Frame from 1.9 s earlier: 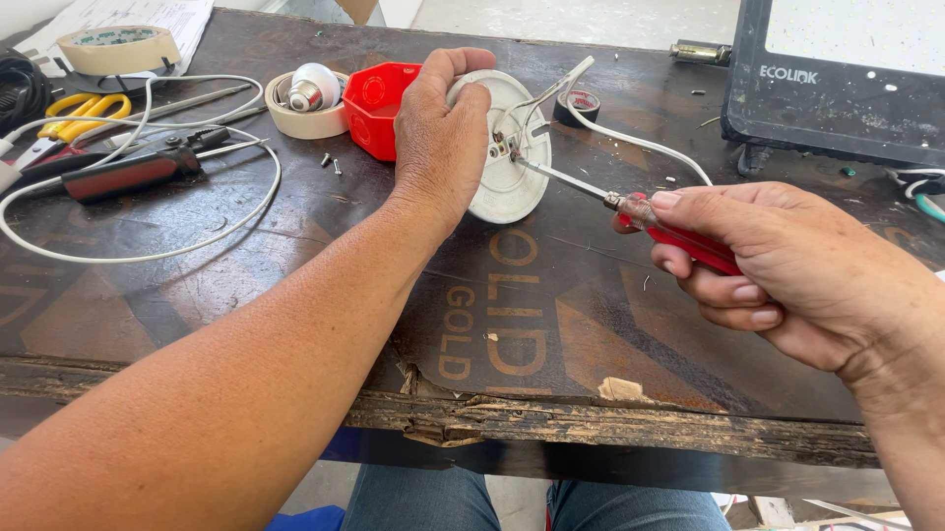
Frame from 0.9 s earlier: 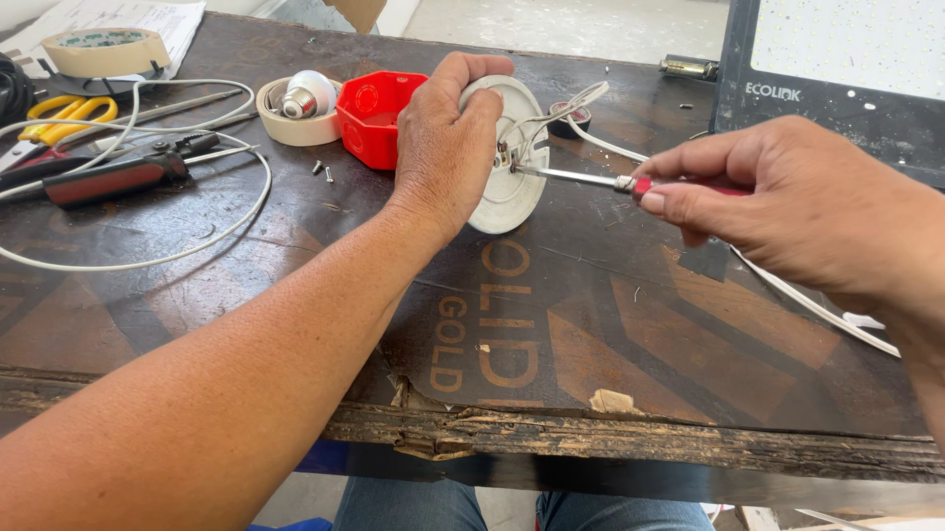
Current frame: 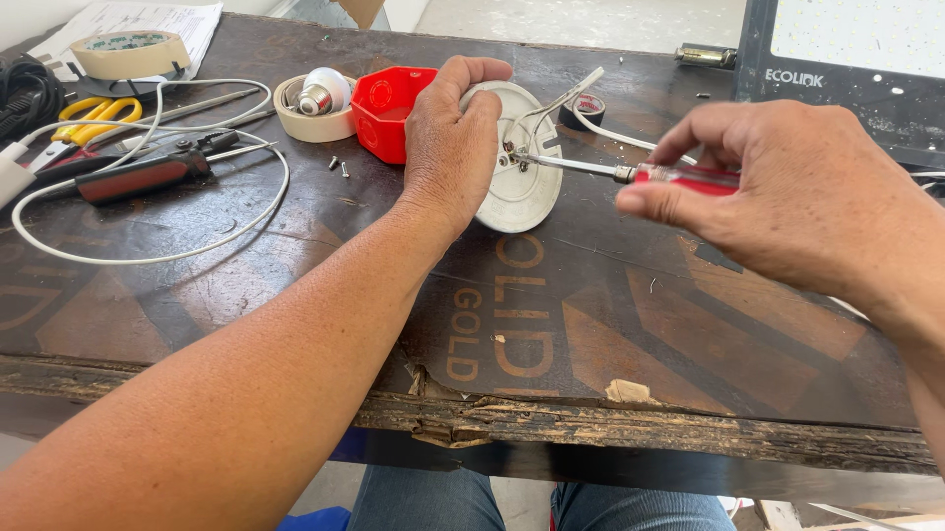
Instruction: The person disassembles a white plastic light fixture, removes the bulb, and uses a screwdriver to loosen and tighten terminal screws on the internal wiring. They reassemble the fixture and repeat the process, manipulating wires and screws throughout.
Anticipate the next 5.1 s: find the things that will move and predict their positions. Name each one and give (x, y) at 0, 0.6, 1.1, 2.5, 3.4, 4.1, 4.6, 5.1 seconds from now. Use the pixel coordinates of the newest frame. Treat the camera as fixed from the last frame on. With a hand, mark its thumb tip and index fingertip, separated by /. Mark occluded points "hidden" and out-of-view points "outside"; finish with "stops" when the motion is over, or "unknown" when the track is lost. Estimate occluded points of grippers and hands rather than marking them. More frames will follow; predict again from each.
red-handled screwdriver: (635, 174) (644, 192) (644, 191) (640, 181) (658, 187) (660, 187) (660, 173) (648, 177)
left hand: (485, 103)/(506, 79) (479, 105)/(498, 80) (482, 103)/(501, 79) (478, 98)/(501, 79) (465, 88)/(501, 95) (477, 94)/(504, 98) stops
right hand: (639, 210)/(679, 173) (665, 185)/(669, 221) (664, 179)/(669, 217) (630, 199)/(653, 163) (644, 193)/(668, 173) (651, 215)/(697, 176) (662, 206)/(691, 180) (646, 188)/(671, 193)

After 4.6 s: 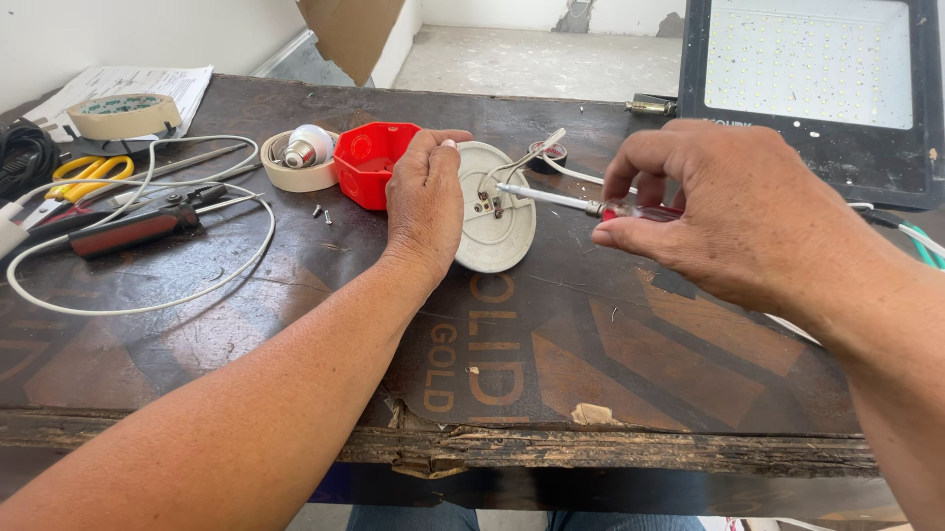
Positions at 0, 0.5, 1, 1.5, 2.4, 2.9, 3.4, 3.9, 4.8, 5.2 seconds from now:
red-handled screwdriver: (605, 208) (594, 212) (594, 212) (594, 209) (592, 196) (593, 196) (594, 195) (594, 201) (625, 285) (625, 285)
white two-core cable: (585, 177) (585, 177) (585, 177) (585, 177) (585, 177) (585, 177) (585, 177) (585, 177) (585, 177) (646, 198)
right hand: (608, 237)/(633, 212) (592, 222)/(617, 225) (576, 194)/(614, 250) (583, 244)/(656, 223) (595, 208)/(639, 141) (597, 204)/(631, 124) (594, 211)/(623, 124) (607, 216)/(621, 138) (536, 215)/(541, 209) (493, 194)/(508, 191)

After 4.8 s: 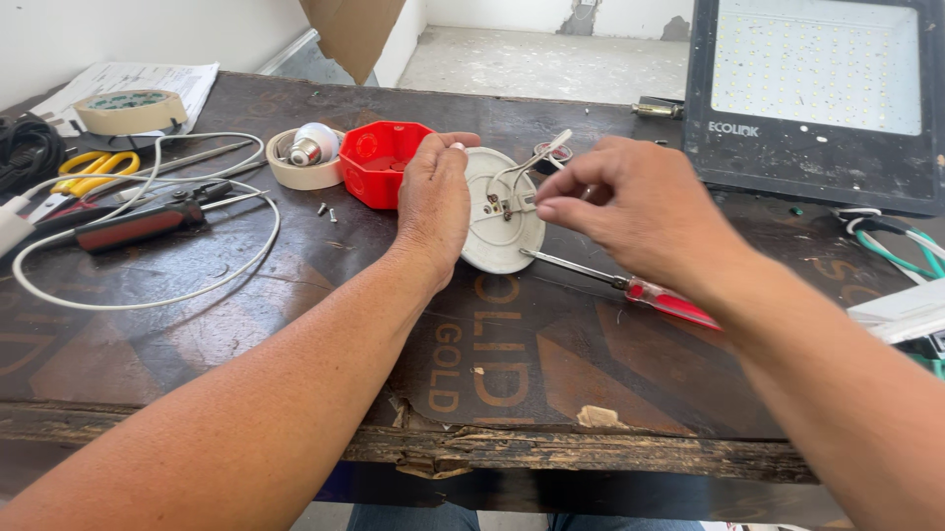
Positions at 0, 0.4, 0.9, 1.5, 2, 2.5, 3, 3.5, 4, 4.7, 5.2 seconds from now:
white round lamp holder: (496, 211) (497, 211) (499, 213) (501, 214) (502, 214) (481, 196) (480, 187) (475, 192) (487, 205) (477, 202) (479, 202)
red-handled screwdriver: (632, 288) (632, 288) (632, 288) (632, 288) (642, 298) (599, 264) (596, 253) (584, 263) (577, 222) (602, 246) (597, 245)
white two-core cable: (561, 143) (653, 201) (654, 203) (597, 186) stops
left hand: (455, 149)/(478, 144) (462, 150)/(484, 146) (467, 149)/(490, 146) (464, 148)/(490, 148) (492, 162)/(514, 173) (466, 144)/(474, 147) (471, 136)/(482, 131) (460, 141)/(469, 137) (468, 154)/(479, 158) (462, 148)/(470, 146) (464, 149)/(470, 148)
right hand: (544, 217)/(549, 211) (501, 196)/(515, 192) (511, 201)/(512, 197) (521, 221)/(534, 224) (663, 332)/(692, 324) (624, 264)/(613, 304) (631, 243)/(592, 287) (567, 292)/(586, 262) (585, 229)/(593, 192) (600, 245)/(609, 269) (595, 257)/(605, 249)

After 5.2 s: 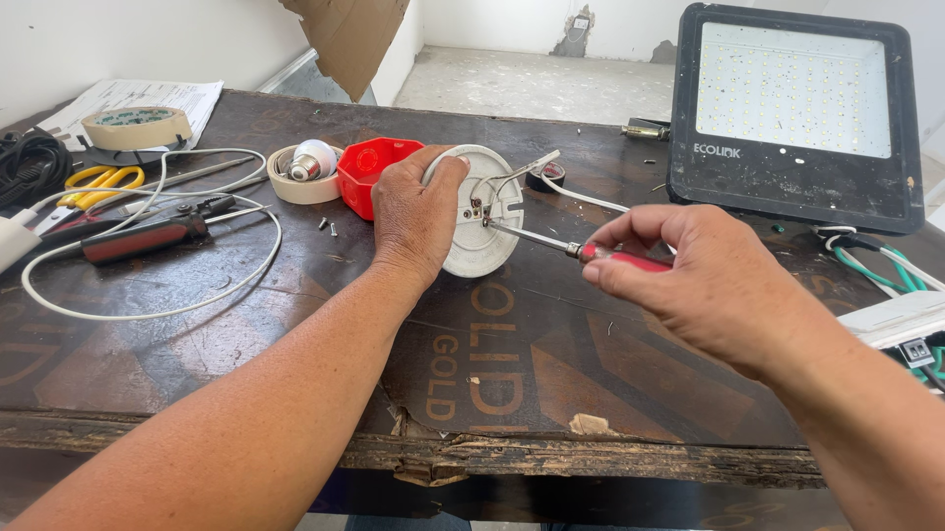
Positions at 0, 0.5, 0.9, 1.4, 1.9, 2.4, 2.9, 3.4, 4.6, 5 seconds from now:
white round lamp holder: (475, 211) (474, 209) (477, 206) (478, 208) (477, 207) (477, 208) (477, 210) (479, 209) (496, 221) (500, 221)
white two-core cable: (585, 199) (585, 199) (585, 199) (585, 199) (585, 199) (585, 199) (585, 199) (585, 199) (548, 164) (550, 170)
right hand: (585, 264)/(595, 257) (595, 227)/(615, 264) (585, 241)/(619, 207) (586, 240)/(624, 184) (592, 254)/(624, 181) (580, 264)/(620, 155) (591, 254)/(620, 170) (604, 263)/(610, 184) (512, 229)/(522, 233) (517, 216)/(528, 230)

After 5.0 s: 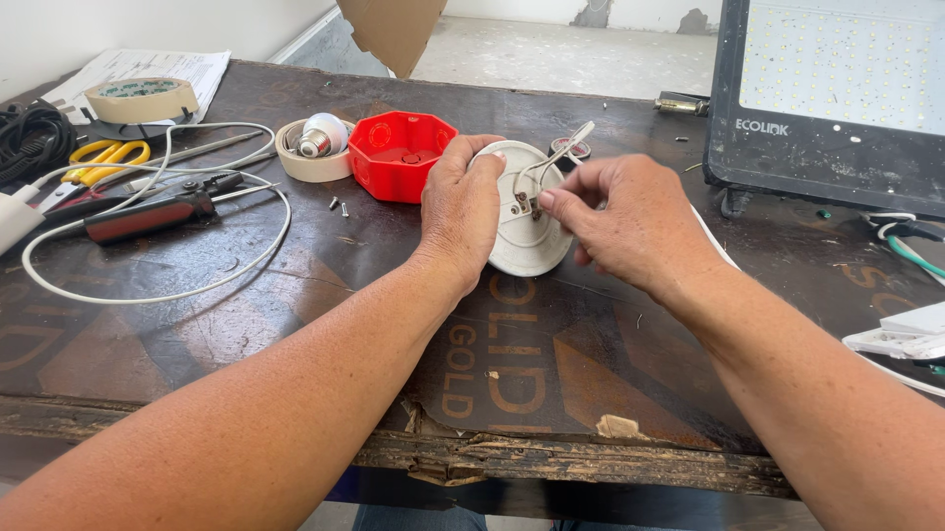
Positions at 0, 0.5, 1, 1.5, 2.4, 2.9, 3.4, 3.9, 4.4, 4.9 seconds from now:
white round lamp holder: (523, 208) (522, 206) (486, 186) (492, 196) (508, 220) stops
red-handled screwdriver: hidden hidden hidden (684, 205) (651, 269) stops
white two-core cable: (582, 153) (693, 211) (604, 174) (604, 174) (539, 175) (547, 169) (582, 155) (565, 176) (576, 165) (554, 180)
left hand: (496, 153)/(507, 144) (499, 155)/(508, 144) (461, 140)/(472, 130) (461, 152)/(465, 140) (489, 160)/(512, 142) (496, 162)/(522, 149) (497, 155)/(519, 142) (493, 158)/(516, 142) (492, 161)/(517, 143) (497, 160)/(524, 145)
right hand: (542, 204)/(553, 219) (531, 197)/(539, 193) (589, 231)/(627, 177) (674, 241)/(691, 228) (516, 209)/(524, 195) (524, 204)/(525, 198) (525, 188)/(529, 178) (513, 206)/(525, 196) (529, 193)/(534, 195) (528, 213)/(533, 209)

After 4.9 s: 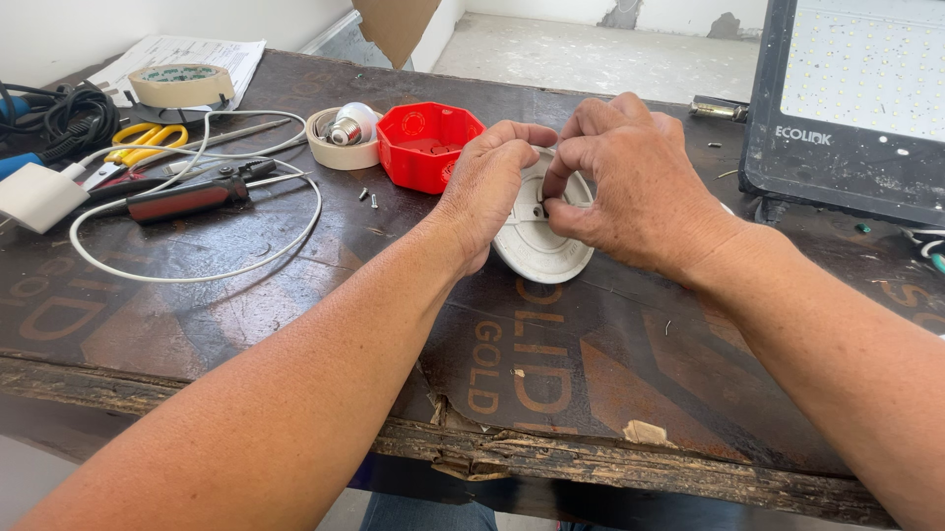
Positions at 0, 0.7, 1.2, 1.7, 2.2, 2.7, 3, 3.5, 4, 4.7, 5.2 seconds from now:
white two-core cable: (583, 180) (586, 184) (606, 170) (590, 158) (640, 169) (649, 165) (673, 132) (697, 115) (685, 136) (667, 166) (669, 160)
red octagonal junction box: (427, 146) (427, 146) (427, 146) (427, 146) (451, 144) (454, 144) (549, 135) (600, 149) (620, 115) (653, 105) (626, 104)
left hand: (527, 158)/(554, 144) (527, 155)/(557, 142) (528, 155)/(555, 140) (530, 164)/(552, 144) (426, 150)/(423, 158) (462, 159)/(459, 134) (555, 117)/(540, 106) (609, 129)/(581, 128) (621, 121)/(592, 115) (642, 125)/(612, 116) (629, 163)/(610, 151)
right hand: (557, 213)/(563, 209) (546, 210)/(556, 198) (563, 188)/(573, 185) (589, 176)/(556, 124) (601, 173)/(599, 163) (608, 147)/(609, 133) (631, 122)/(638, 115) (673, 112)/(685, 121) (662, 126)/(661, 143) (659, 144)/(660, 154) (644, 128)/(641, 151)

